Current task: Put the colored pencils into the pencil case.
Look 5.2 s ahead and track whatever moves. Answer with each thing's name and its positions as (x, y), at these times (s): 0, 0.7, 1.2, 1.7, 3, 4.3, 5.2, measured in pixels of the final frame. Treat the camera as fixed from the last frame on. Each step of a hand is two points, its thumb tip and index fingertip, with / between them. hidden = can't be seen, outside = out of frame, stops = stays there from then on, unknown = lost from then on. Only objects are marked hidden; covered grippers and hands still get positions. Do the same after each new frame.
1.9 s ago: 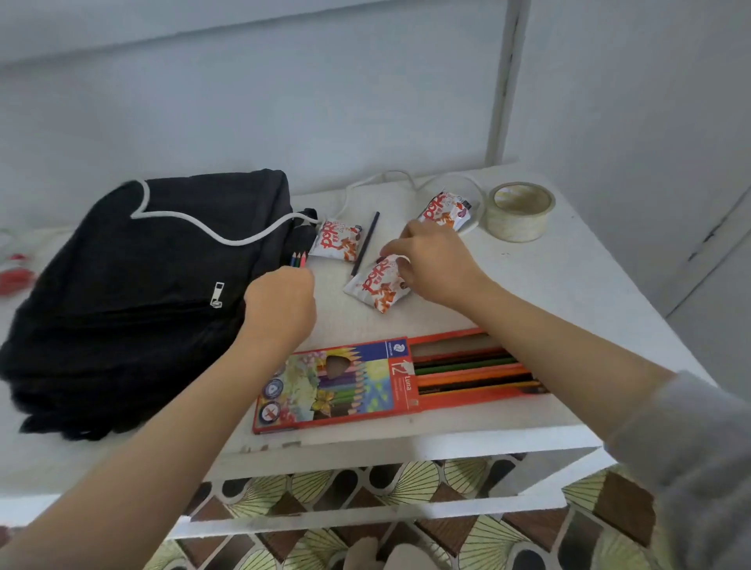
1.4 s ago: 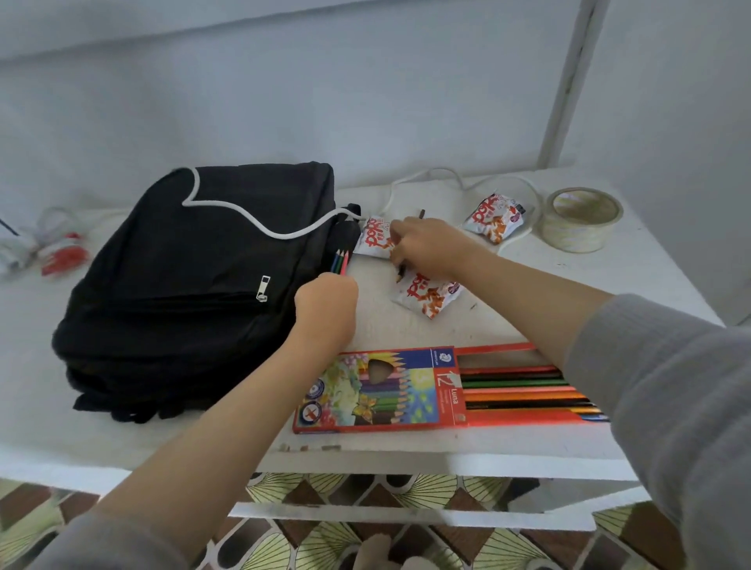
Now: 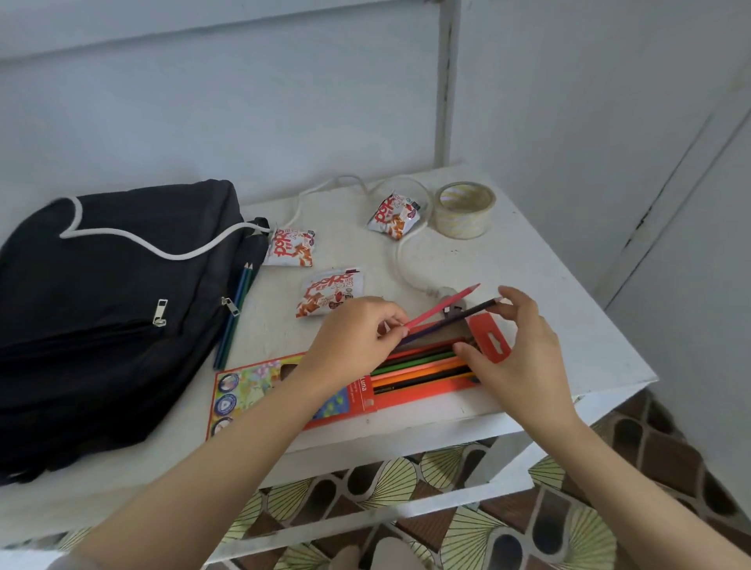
pink pencil: (439, 308) (423, 329) (415, 335) (385, 342) hidden hidden hidden
dark purple pencil: (446, 322) (441, 334) (424, 347) hidden hidden hidden hidden
blue pencil: (231, 317) (231, 317) (231, 317) (231, 317) (232, 293) (480, 346) (456, 370)
green pencil: (237, 319) (237, 319) (237, 319) (237, 319) (231, 310) (421, 269) (455, 338)
left hand: (406, 324)/(413, 313) (388, 344)/(396, 340) (385, 365)/(392, 342) (297, 333)/(298, 329) (220, 327)/(215, 330) (402, 296)/(407, 289) (399, 349)/(413, 333)
right hand: (454, 345)/(491, 292) (495, 336)/(491, 329) (490, 353)/(470, 332) (419, 318)/(411, 317) (292, 272)/(297, 269) (516, 255)/(523, 254) (477, 355)/(494, 319)

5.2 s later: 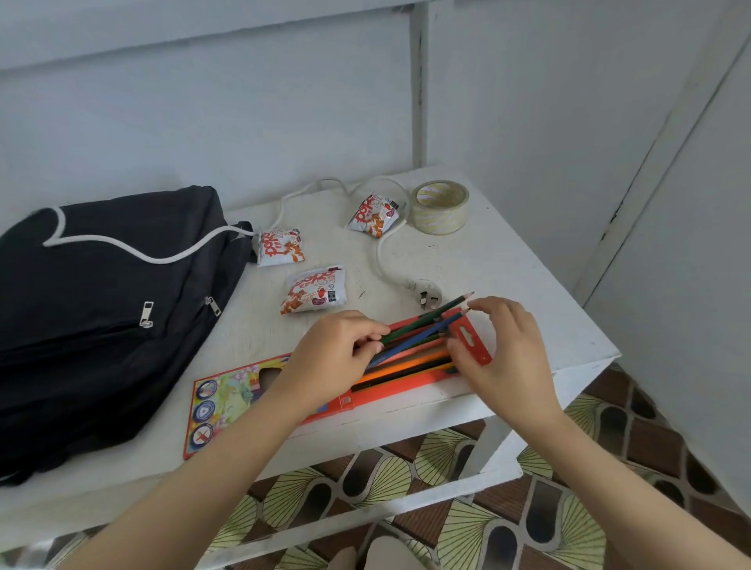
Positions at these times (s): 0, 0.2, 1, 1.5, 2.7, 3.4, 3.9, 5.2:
red colored-pencil box: (343, 390) (344, 392) (352, 381) (339, 379) (335, 375) (332, 382) (334, 385) (339, 385)
blue pencil: (417, 338) (386, 367) (386, 367) (386, 367) (386, 367) (386, 367) (386, 367) hidden
green pencil: (425, 319) (427, 329) (390, 345) (387, 348) (401, 345) (387, 360) (387, 360) hidden
left hand: (379, 338)/(392, 322) (381, 341)/(398, 330) (362, 365)/(367, 332) (356, 391)/(356, 338) (366, 392)/(363, 347) (351, 416)/(347, 335) (350, 421)/(345, 346) (342, 421)/(337, 352)
right hand: (453, 340)/(467, 305) (481, 333)/(478, 319) (416, 361)/(407, 327) (408, 366)/(411, 340) (437, 354)/(454, 315) (461, 353)/(440, 332) (449, 406)/(422, 340) (398, 415)/(377, 353)

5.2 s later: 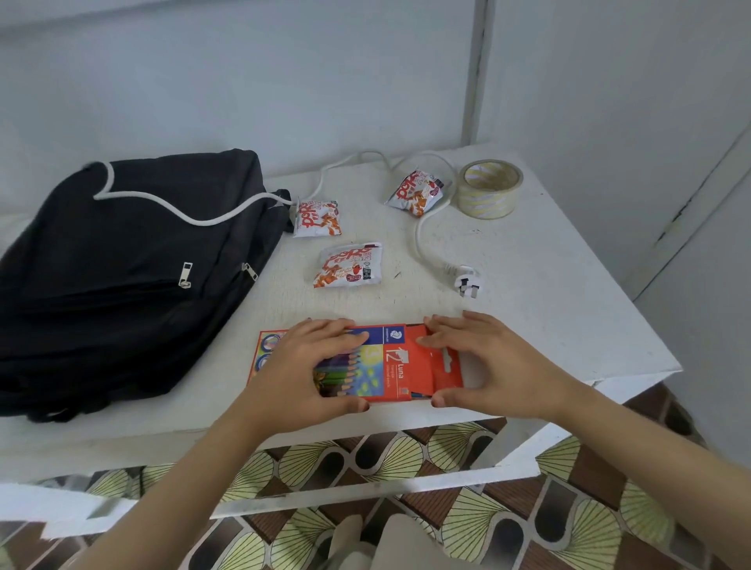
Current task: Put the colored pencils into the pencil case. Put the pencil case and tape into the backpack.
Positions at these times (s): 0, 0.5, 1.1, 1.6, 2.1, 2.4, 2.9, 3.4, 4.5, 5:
red colored-pencil box: (366, 364) (358, 373) (326, 382) (270, 294) (229, 275) (243, 308) (242, 322) (233, 326) (104, 248) (115, 239)
black backpack: (135, 280) (135, 280) (135, 280) (135, 280) (104, 285) (133, 287) (150, 287) (152, 288) (157, 276) (158, 277)
left hand: (370, 403)/(368, 332) (375, 412)/(375, 332) (318, 428)/(310, 331) (119, 393)/(104, 309) (29, 301)/(10, 261) (63, 327)/(69, 295) (43, 224)/(49, 190) (77, 273)/(98, 228) (34, 166)/(59, 144) (18, 155)/(62, 143)
right hand: (428, 404)/(410, 338) (406, 411)/(390, 326) (364, 427)/(332, 356) (293, 346)/(304, 290) (222, 328)/(264, 281) (224, 352)/(271, 311) (219, 361)/(269, 328) (209, 360)/(261, 330) (73, 266)/(134, 243) (59, 270)/(127, 239)

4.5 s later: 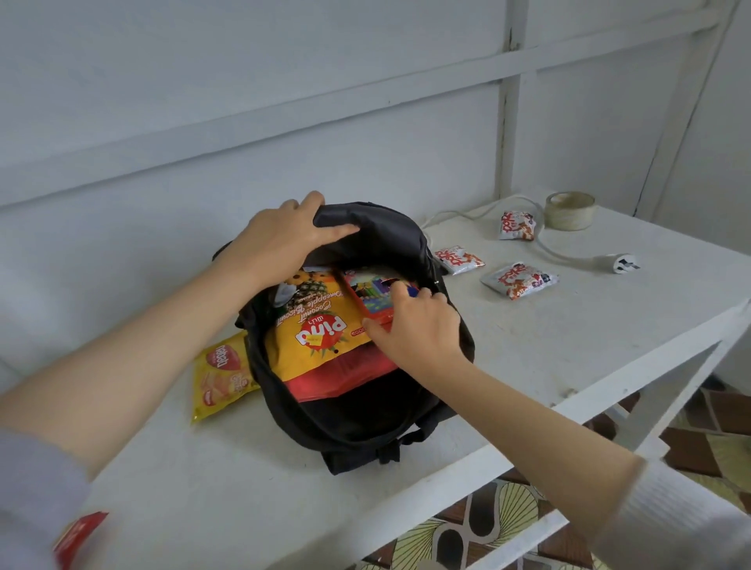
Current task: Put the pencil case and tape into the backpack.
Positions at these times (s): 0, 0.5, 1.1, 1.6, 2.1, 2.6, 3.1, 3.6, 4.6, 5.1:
black backpack: (352, 335) (354, 335) (356, 338) (353, 347) (340, 354) (340, 354) (340, 354) (338, 344) (349, 347) (353, 351)
roll of clear tape: (569, 210) (569, 210) (569, 210) (569, 210) (569, 210) (571, 209) (558, 219) (508, 268) (420, 324) (406, 317)
left hand: (302, 244)/(356, 214) (298, 235)/(355, 214) (296, 243)/(353, 220) (366, 319)/(394, 255) (551, 319)/(535, 293) (548, 319)/(522, 290) (538, 325)/(527, 298) (393, 367)/(415, 348) (325, 257)/(339, 225) (331, 286)/(340, 254)
right hand: (364, 313)/(397, 286) (350, 321)/(368, 292) (353, 307)/(370, 282) (448, 294)/(455, 315) (593, 247)/(588, 238) (594, 224)/(580, 202) (574, 227)/(577, 214) (525, 287)/(536, 270) (435, 354)/(438, 337) (421, 337)/(433, 314)

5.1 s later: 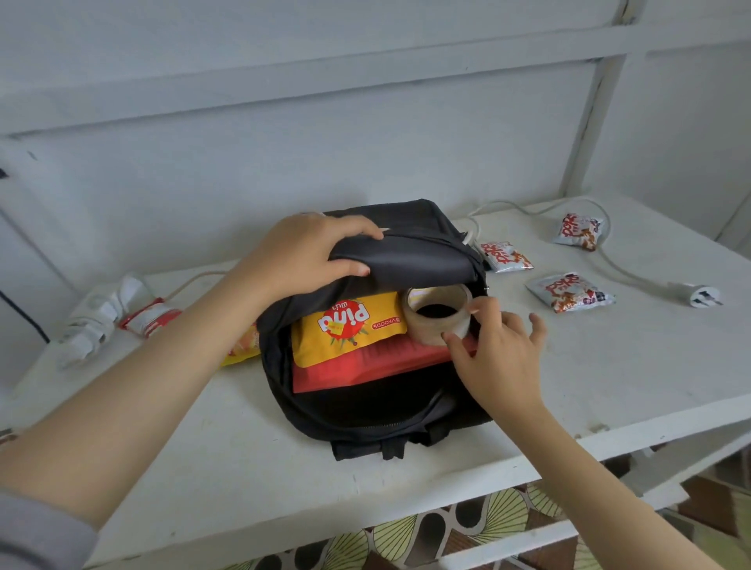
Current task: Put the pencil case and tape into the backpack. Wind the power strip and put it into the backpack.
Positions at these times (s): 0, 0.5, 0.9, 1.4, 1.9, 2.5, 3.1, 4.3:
black backpack: (375, 329) (375, 329) (372, 309) stops
roll of clear tape: (438, 313) (449, 328) hidden hidden hidden hidden hidden hidden
white power strip with cord: (100, 320) (100, 320) (100, 320) (91, 314) (110, 306) (76, 269) outside outside
left hand: (367, 266)/(382, 233) (389, 357)/(384, 300) (223, 345)/(221, 325) (90, 344)/(44, 319) (118, 322)/(61, 324) (73, 314)/(14, 278) (1, 300)/outside (13, 265)/outside
right hand: (450, 336)/(468, 315) (448, 268)/(441, 269) (268, 248)/(277, 259) (220, 277)/(214, 262) (222, 277)/(222, 268) (154, 285)/(146, 267) (82, 240)/(95, 250) outside

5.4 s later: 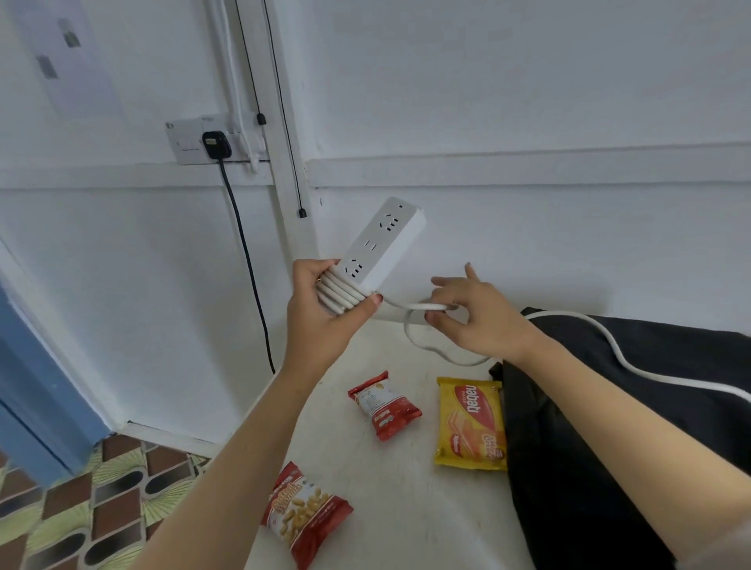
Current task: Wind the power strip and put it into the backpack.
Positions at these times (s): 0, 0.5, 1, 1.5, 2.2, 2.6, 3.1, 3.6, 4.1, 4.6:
white power strip with cord: (371, 255) (420, 216) (521, 238) outside (689, 210) (641, 230) outside outside (678, 221) (655, 240)
left hand: (376, 300)/(336, 267) (428, 265)/(382, 214) (512, 286)/(480, 231) (731, 365)/outside (702, 271)/(642, 211) (643, 276)/(603, 224) (737, 340)/outside outside (692, 270)/(651, 224) (656, 284)/(626, 241)
right hand: (428, 309)/(433, 322) (531, 281)/(524, 301) (720, 309)/(709, 320) outside (732, 303)/(715, 318) outside outside outside outside outside

